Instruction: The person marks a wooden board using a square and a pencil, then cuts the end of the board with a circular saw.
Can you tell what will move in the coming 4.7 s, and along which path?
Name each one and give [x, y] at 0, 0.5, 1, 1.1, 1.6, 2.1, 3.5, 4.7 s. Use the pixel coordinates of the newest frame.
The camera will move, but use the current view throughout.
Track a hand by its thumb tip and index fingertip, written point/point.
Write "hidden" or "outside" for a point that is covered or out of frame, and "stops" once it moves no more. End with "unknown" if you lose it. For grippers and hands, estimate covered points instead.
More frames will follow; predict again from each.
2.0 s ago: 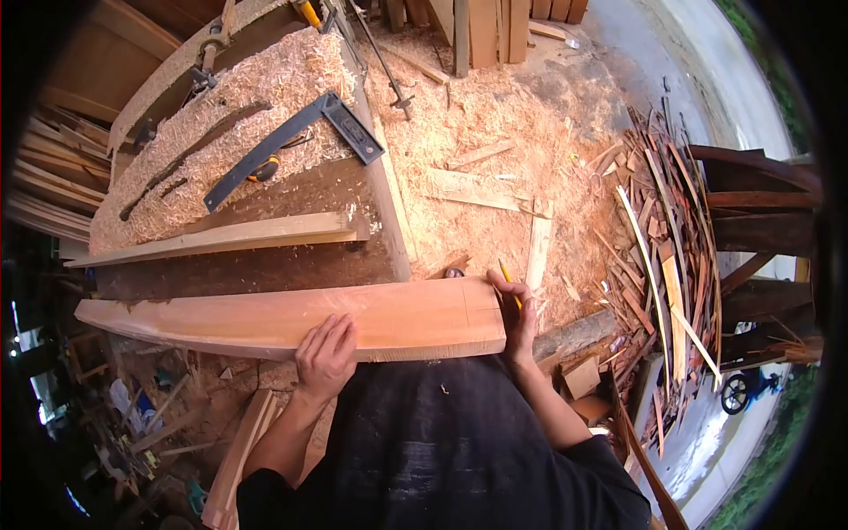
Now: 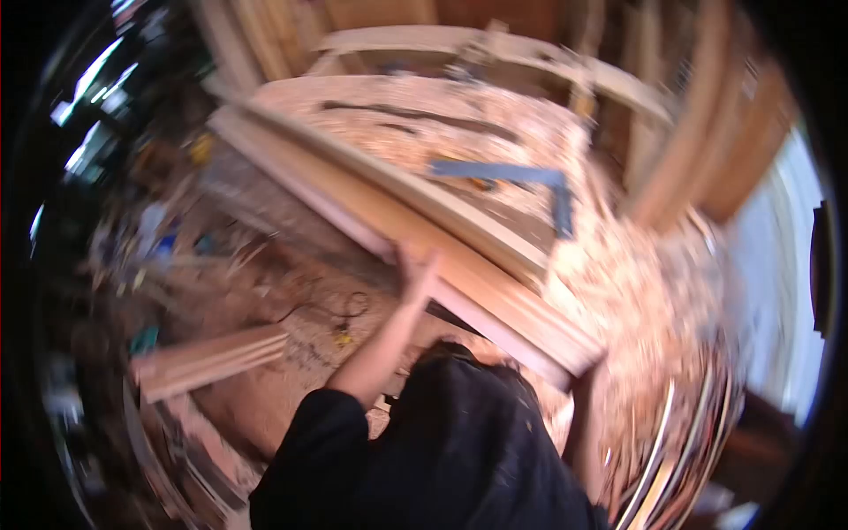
pinkish-orange wooden boards: [404, 252] [451, 271] [439, 285] [435, 281] [413, 262] [420, 280] [387, 241] [415, 256]
pale yellowish wooden board: [398, 188] [398, 188] [398, 188] [398, 188] [398, 188] [398, 188] [406, 175] [550, 181]
yellow pencil: hidden hidden hidden hidden hidden [612, 392] [593, 334] [588, 356]
left hand: [436, 249]/[408, 236] [434, 259]/[416, 237] [439, 254]/[437, 239] [443, 255]/[434, 246] [473, 282]/[463, 270] [445, 243]/[445, 223] [492, 247]/[490, 211] [544, 248]/[526, 235]
right hand: [608, 350]/[600, 349] [599, 357]/[578, 361] [580, 371]/[568, 380] [581, 371]/[570, 378] [614, 389]/[597, 398] [614, 373]/[605, 372] [568, 340]/[576, 339] [581, 343]/[582, 341]

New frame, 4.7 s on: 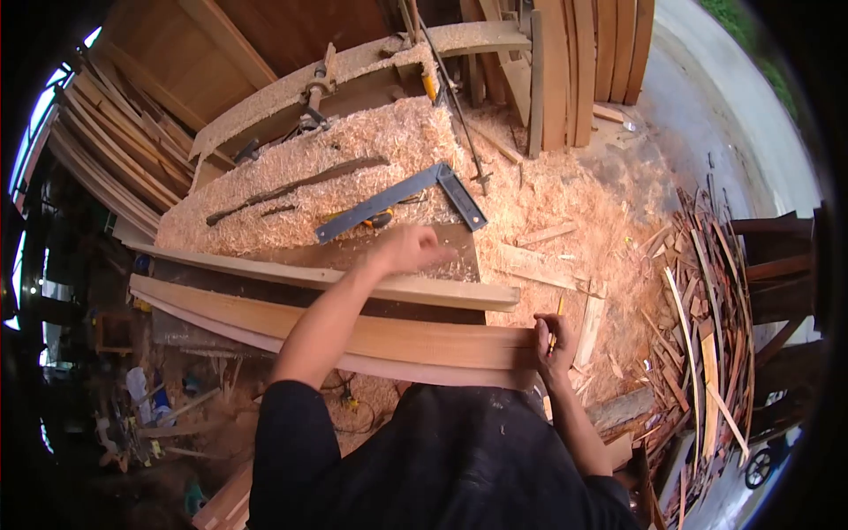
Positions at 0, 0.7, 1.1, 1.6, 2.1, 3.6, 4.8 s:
pinkish-orange wooden boards: [338, 337] [413, 381] stops
pale yellowish wooden board: [318, 278] [318, 278] [318, 278] [218, 298] [240, 279] [368, 271] [404, 267]
metal try square: [411, 187] [458, 179] [464, 346] [541, 318] [568, 262] [508, 278] [516, 277]
yellow pencil: [554, 329] [607, 352] [565, 339] hidden hidden [545, 345] [522, 312]
left hand: [450, 260]/[430, 254] [420, 196]/[428, 186] [443, 309]/[461, 311] [489, 307]/[497, 257] [486, 302]/[469, 265] [469, 326]/[495, 293] [473, 323]/[498, 294]
right hand: [540, 321]/[540, 318] [598, 335]/[593, 323] [541, 339]/[548, 326] [549, 371]/[548, 379] [516, 312]/[520, 320] [521, 344]/[527, 346] [510, 326]/[525, 299]

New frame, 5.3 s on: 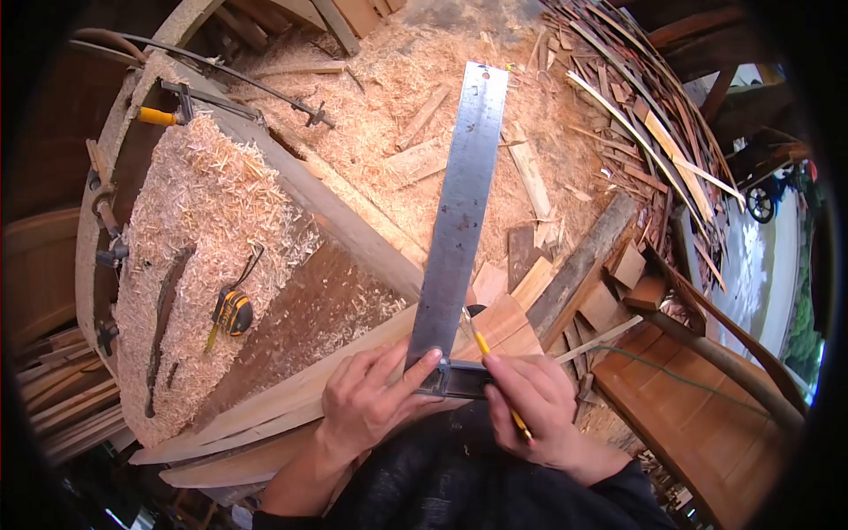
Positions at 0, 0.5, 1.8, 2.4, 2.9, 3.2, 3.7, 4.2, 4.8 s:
pale yellowish wooden board: [305, 395] [298, 409] [289, 353] stops
metal try square: [441, 305] [439, 307] [481, 463] [469, 387] [470, 369] [470, 367] [470, 364] [470, 359] [462, 359]
yellow pencil: [493, 371] [507, 360] [539, 463] [566, 411] [563, 409] [553, 407] [543, 405] [543, 399] [486, 335]
left hand: [433, 399]/[437, 353] [430, 402]/[425, 349] [516, 506]/[505, 465] [454, 441]/[479, 416] [454, 434]/[481, 390] stops
right hand: [489, 391]/[488, 358] [483, 385]/[486, 368] [518, 476]/[523, 472] [555, 413]/[560, 397] [556, 410]/[557, 394] [546, 409]/[544, 394] [537, 406]/[535, 391] [538, 401]/[535, 387] [481, 344]/[472, 318]

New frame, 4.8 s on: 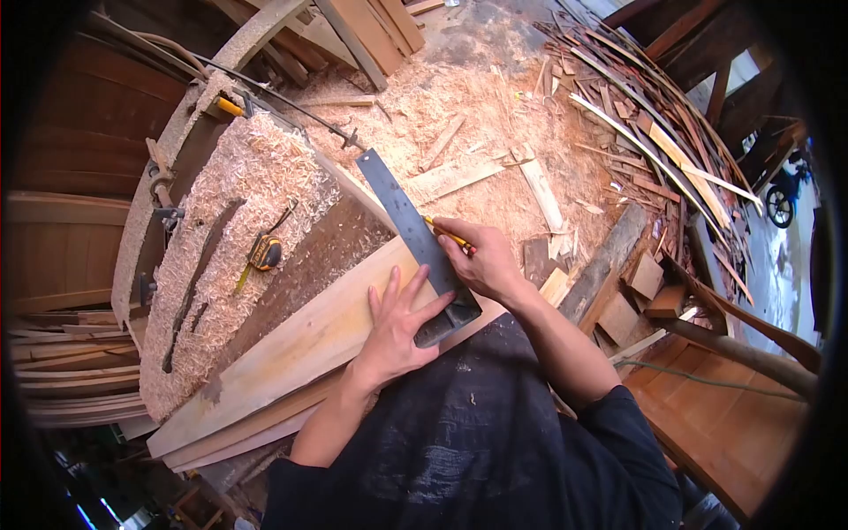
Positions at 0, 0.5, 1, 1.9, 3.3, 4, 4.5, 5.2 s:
pale yellowish wooden board: [311, 342] [311, 342] [311, 342] [311, 342] [311, 342] [270, 362] [232, 327] [275, 338]
metal try square: [435, 265] [438, 267] [300, 322] [276, 357] [343, 286] [623, 216] [616, 197] [484, 195]
yellow pencil: [448, 235] [494, 289] [413, 291] [352, 350] hidden [644, 264] [633, 239] [548, 222]
left hand: [434, 345]/[451, 296] [434, 348]/[454, 297] [327, 374]/[306, 346] [312, 392]/[281, 380] [371, 337]/[341, 308] [438, 251]/[432, 237] [386, 196]/[355, 188] [407, 263]/[377, 250]
right hand: [443, 238]/[437, 222] [487, 293]/[481, 284] [401, 297]/[393, 291] [363, 350]/[351, 344] [468, 207]/[456, 184] [617, 245]/[617, 250] [608, 226]/[610, 223] [515, 246]/[526, 220]

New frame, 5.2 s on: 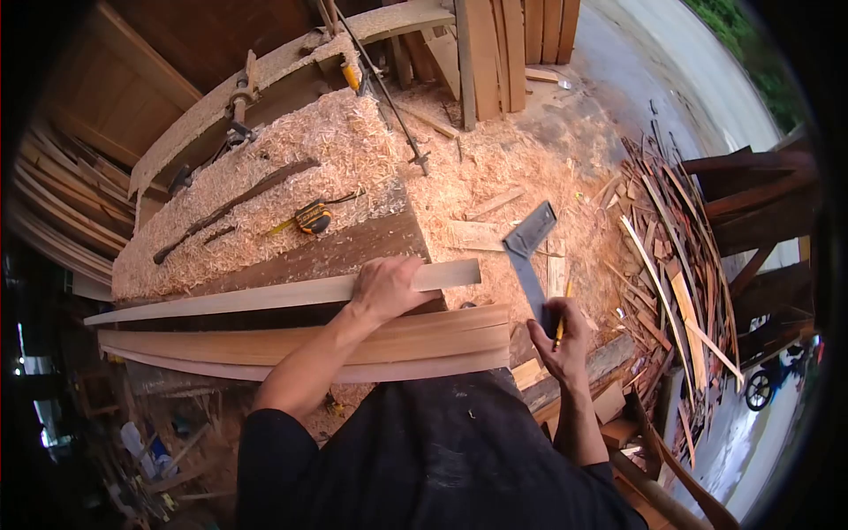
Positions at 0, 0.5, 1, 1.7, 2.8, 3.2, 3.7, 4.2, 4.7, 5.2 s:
pale yellowish wooden board: [298, 295] [290, 289] [303, 285] [327, 283] [324, 285] [310, 287] [311, 286] [319, 283] [296, 294] [296, 294]
metal try square: [526, 274] [463, 265] [462, 266] [465, 267] [460, 270] [455, 265] [457, 266] [464, 270] [373, 285] [452, 273]
yellow pencil: [562, 318] [508, 275] [514, 270] [511, 285] [533, 281] [504, 259] [507, 261] [519, 303] [483, 323] [497, 327]
left hand: [440, 295]/[421, 272] [445, 280]/[431, 219] [441, 281]/[446, 235] [441, 278]/[437, 236] [438, 279]/[437, 239] [440, 279]/[435, 239] [440, 280]/[436, 239] [442, 280]/[434, 229] [329, 226]/[323, 195] [416, 240]/[400, 224]
right hand: [529, 323]/[546, 309] [475, 308]/[487, 288] [489, 302]/[498, 286] [493, 305]/[502, 299] [512, 276]/[516, 252] [492, 260]/[485, 247] [497, 265]/[488, 253] [517, 301]/[519, 307] [451, 321]/[450, 348] [474, 322]/[454, 320]

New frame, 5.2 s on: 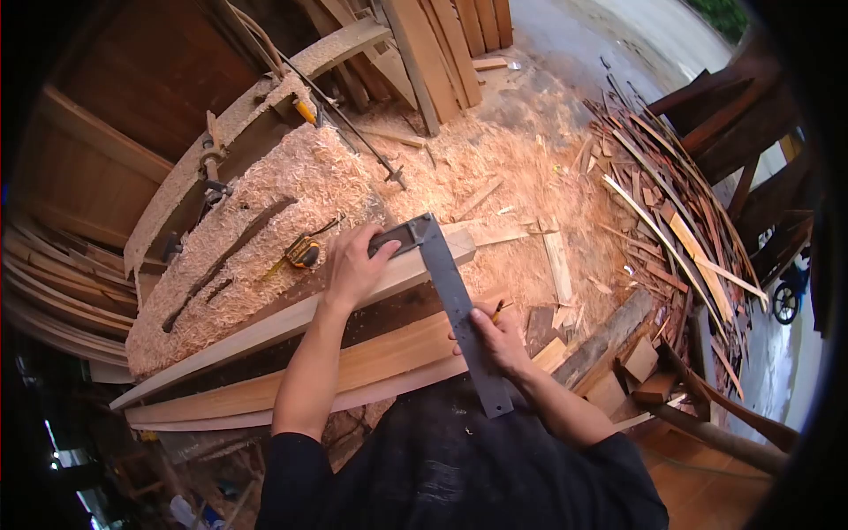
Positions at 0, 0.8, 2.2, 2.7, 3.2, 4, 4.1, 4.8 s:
metal try square: [441, 266] [437, 275] [446, 287] [441, 268] [432, 247] stops
yellow pencil: [500, 307] [519, 299] [543, 281] [482, 255] [486, 223] [465, 272] stops
left hand: [399, 244]/[380, 232] [397, 260]/[366, 247] [395, 307]/[373, 303] [397, 288]/[387, 279] [386, 263]/[375, 256] stops
right hand: [475, 307]/[456, 312] [511, 280]/[499, 297] [531, 276]/[532, 259] [464, 264]/[464, 225] [471, 226]/[475, 204] [466, 279]/[461, 261] [464, 278]/[458, 259] [462, 273]/[456, 257]

